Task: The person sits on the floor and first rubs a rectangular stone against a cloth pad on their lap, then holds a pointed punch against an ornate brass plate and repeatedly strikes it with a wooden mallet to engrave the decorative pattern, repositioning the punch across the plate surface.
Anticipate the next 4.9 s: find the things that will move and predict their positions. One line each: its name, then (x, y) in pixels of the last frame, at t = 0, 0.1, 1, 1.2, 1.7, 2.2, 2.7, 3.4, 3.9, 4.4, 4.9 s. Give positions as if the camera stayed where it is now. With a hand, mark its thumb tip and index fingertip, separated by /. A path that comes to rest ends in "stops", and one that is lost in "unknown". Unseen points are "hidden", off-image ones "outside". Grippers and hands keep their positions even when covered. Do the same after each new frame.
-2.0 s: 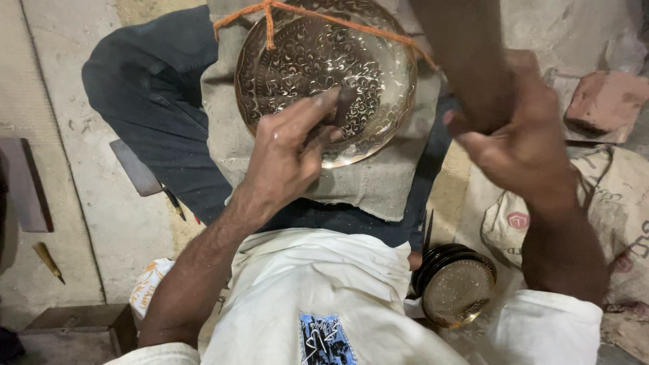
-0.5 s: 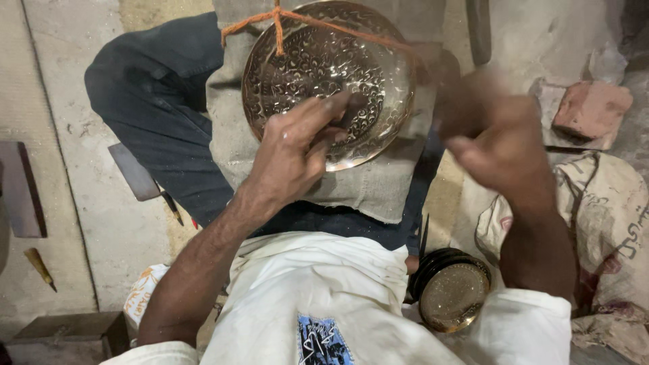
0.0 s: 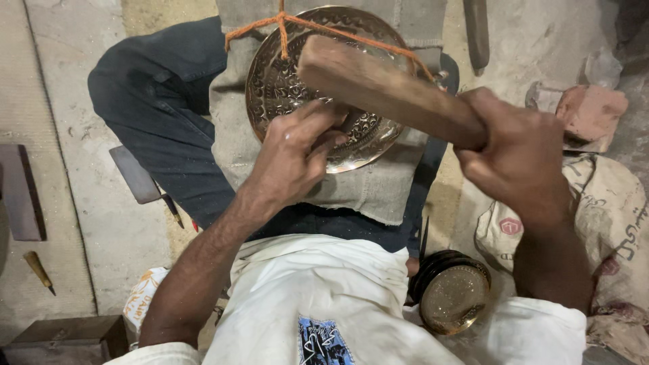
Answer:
wooden mallet: (393, 91) (387, 94) (390, 68) (414, 57) (415, 56) (397, 55) (397, 60) (400, 71) (410, 61) (442, 41) (470, 38)
metal engraving punch: (343, 118) (342, 120) (331, 100) (330, 101) (330, 95) (331, 98) (335, 100) (341, 100) (336, 96) stops
left hand: (333, 134)/(349, 107) (322, 138)/(347, 107) (311, 125)/(332, 87) (308, 124)/(328, 87) (318, 124)/(324, 97) (312, 122)/(329, 89) (325, 124)/(333, 91) (319, 125)/(338, 94) (327, 111)/(340, 83) (324, 113)/(332, 82) (331, 112)/(335, 84)
right hand: (456, 138)/(458, 117) (461, 138)/(457, 118) (421, 138)/(439, 90) (429, 116)/(446, 58) (445, 110)/(448, 56) (452, 112)/(462, 66) (445, 123)/(454, 82) (441, 149)/(443, 97) (428, 122)/(453, 80) (432, 96)/(433, 67) (447, 100)/(447, 76)

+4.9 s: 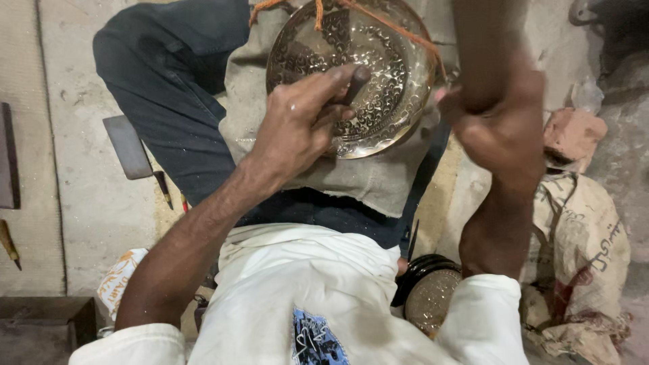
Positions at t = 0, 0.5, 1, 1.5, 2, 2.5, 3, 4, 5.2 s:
wooden mallet: (489, 43) (389, 64) (466, 52) (392, 66) (400, 55) (410, 50) (442, 48) (406, 62) (570, 98)
metal engraving punch: (356, 84) (352, 94) (361, 88) (357, 96) (363, 90) (366, 87) (367, 88) (357, 90) (373, 89)
left hand: (346, 102)/(354, 75) (347, 107)/(355, 83) (345, 108)/(361, 80) (343, 110)/(361, 83) (343, 109)/(365, 78) (349, 112)/(368, 76) (351, 112)/(369, 75) (349, 101)/(380, 72) (359, 105)/(384, 73)
right hand: (460, 101)/(463, 77) (459, 117)/(457, 95) (447, 105)/(448, 91) (461, 115)/(456, 94) (460, 105)/(468, 97) (468, 109)/(473, 93) (461, 129)/(464, 103) (456, 120)/(479, 77) (472, 131)/(488, 89)

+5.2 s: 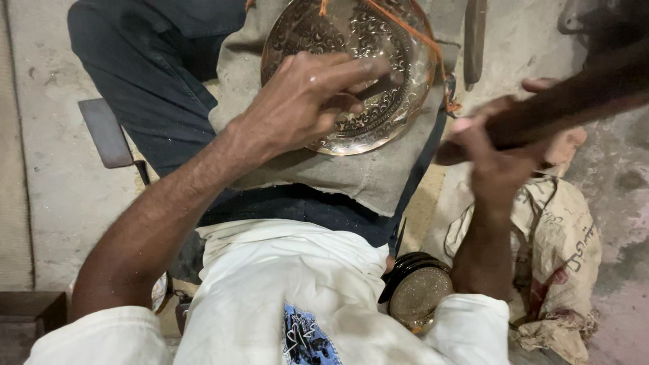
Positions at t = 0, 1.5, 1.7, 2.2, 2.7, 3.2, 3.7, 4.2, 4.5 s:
wooden mallet: (563, 106) (419, 115) (484, 89) (396, 68) (464, 65) (409, 65) (458, 62) (464, 55) (436, 58)
metal engraving punch: (373, 86) (357, 98) (351, 71) (351, 88) (367, 79) (362, 83) (371, 78) (343, 69) (351, 78)
left hand: (357, 101)/(386, 70) (349, 99)/(371, 83) (338, 82)/(364, 68) (347, 95)/(361, 69) (341, 96)/(366, 68) (335, 95)/(365, 66) (337, 95)/(362, 73) (337, 89)/(353, 49) (344, 93)/(358, 71)
right hand: (466, 133)/(485, 93) (456, 166)/(476, 130) (457, 144)/(505, 115) (459, 113)/(487, 60) (457, 119)/(466, 82) (454, 123)/(457, 86) (455, 128)/(458, 89) (427, 84)/(456, 44) (427, 90)/(451, 39)

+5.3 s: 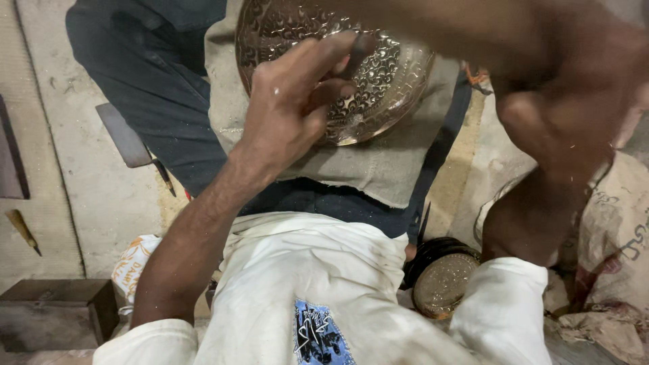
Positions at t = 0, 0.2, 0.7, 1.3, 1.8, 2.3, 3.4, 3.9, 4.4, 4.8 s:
wooden mallet: (451, 28) (403, 33) (463, 44) (463, 55) (503, 45) (389, 51) (418, 41) (365, 40) (485, 46) (475, 31)
metal engraving punch: (358, 54) (353, 65) (358, 60) (346, 77) (351, 73) (349, 83) (333, 70) (330, 80) (332, 64) (334, 62)
left hand: (333, 80)/(355, 43) (335, 79)/(358, 37) (325, 80)/(356, 46) (332, 93)/(351, 70) (331, 92)/(348, 67) (336, 93)/(354, 65) (321, 92)/(337, 56) (322, 87)/(327, 63) (317, 83)/(332, 46) (318, 84)/(332, 52)
right hand: (495, 69)/(487, 27) (496, 77)/(482, 40) (496, 97)/(489, 48) (484, 103)/(501, 69) (482, 94)/(488, 66) (485, 95)/(479, 65) (453, 90)/(487, 27) (451, 84)/(465, 21) (463, 87)/(467, 26) (465, 86)/(463, 18)

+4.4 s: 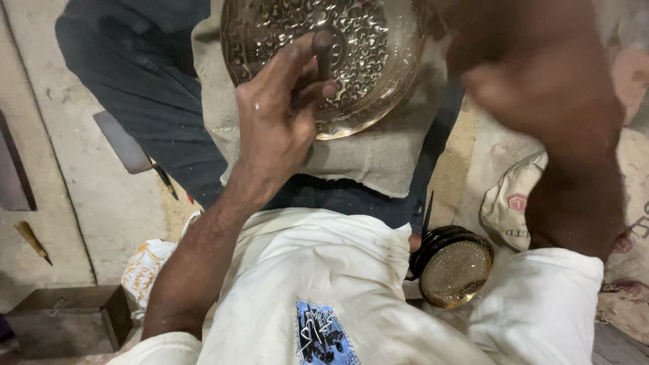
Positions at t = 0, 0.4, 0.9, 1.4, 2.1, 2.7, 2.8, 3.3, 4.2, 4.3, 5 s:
wooden mallet: (477, 25) (465, 10) (389, 15) (349, 23) (407, 22) (461, 22) (345, 18) (344, 25) (454, 22) (378, 37) (403, 62)
metal engraving punch: (323, 55) (325, 52) (325, 56) (326, 67) (314, 56) (310, 55) (314, 67) (319, 69) (328, 55) (326, 69) (326, 80)
left hand: (311, 75)/(323, 36) (311, 76)/(323, 42) (317, 78)/(324, 48) (308, 82)/(326, 48) (305, 76)/(312, 33) (302, 79)/(308, 40) (304, 79)/(311, 41) (308, 76)/(317, 44) (311, 78)/(325, 43) (309, 80)/(326, 45) (304, 96)/(329, 58)
right hand: (457, 69)/(457, 6) (458, 68)/outside (465, 72)/(448, 6) (468, 83)/(458, 23) (480, 77)/outside (471, 60)/outside (474, 60)/outside (474, 60)/outside (493, 81)/(473, 15) (488, 83)/(477, 24) (494, 102)/(489, 68)

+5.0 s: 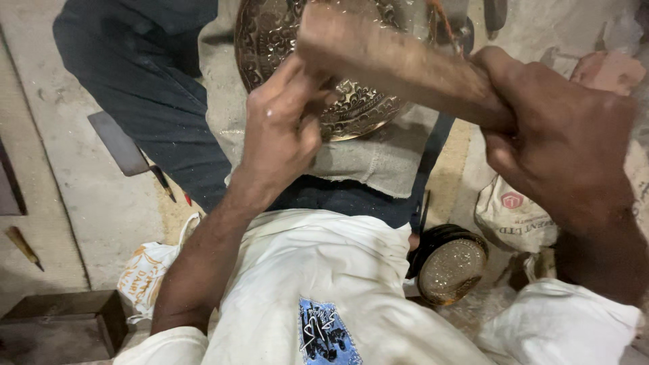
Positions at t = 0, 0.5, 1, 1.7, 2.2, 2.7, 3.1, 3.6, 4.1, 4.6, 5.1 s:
wooden mallet: (406, 66) (380, 35) (434, 36) (522, 39) (518, 41) (517, 51) (533, 40) (508, 43) (467, 41) (461, 34) (436, 35)
metal engraving punch: (331, 83) (327, 66) (329, 50) (339, 47) (344, 48) (344, 43) (346, 50) (349, 51) stops
left hand: (308, 98)/(334, 62) (317, 71)/(331, 42) (328, 67)/(331, 35) (337, 68)/(335, 43) (339, 68)/(344, 35) (333, 57)/(341, 34) (344, 64)/(343, 30) (345, 67)/(340, 46) (344, 70)/(345, 40) (343, 70)/(351, 33) (341, 68)/(356, 30)
right hand: (493, 106)/(489, 73) (461, 73)/(502, 7) unknown

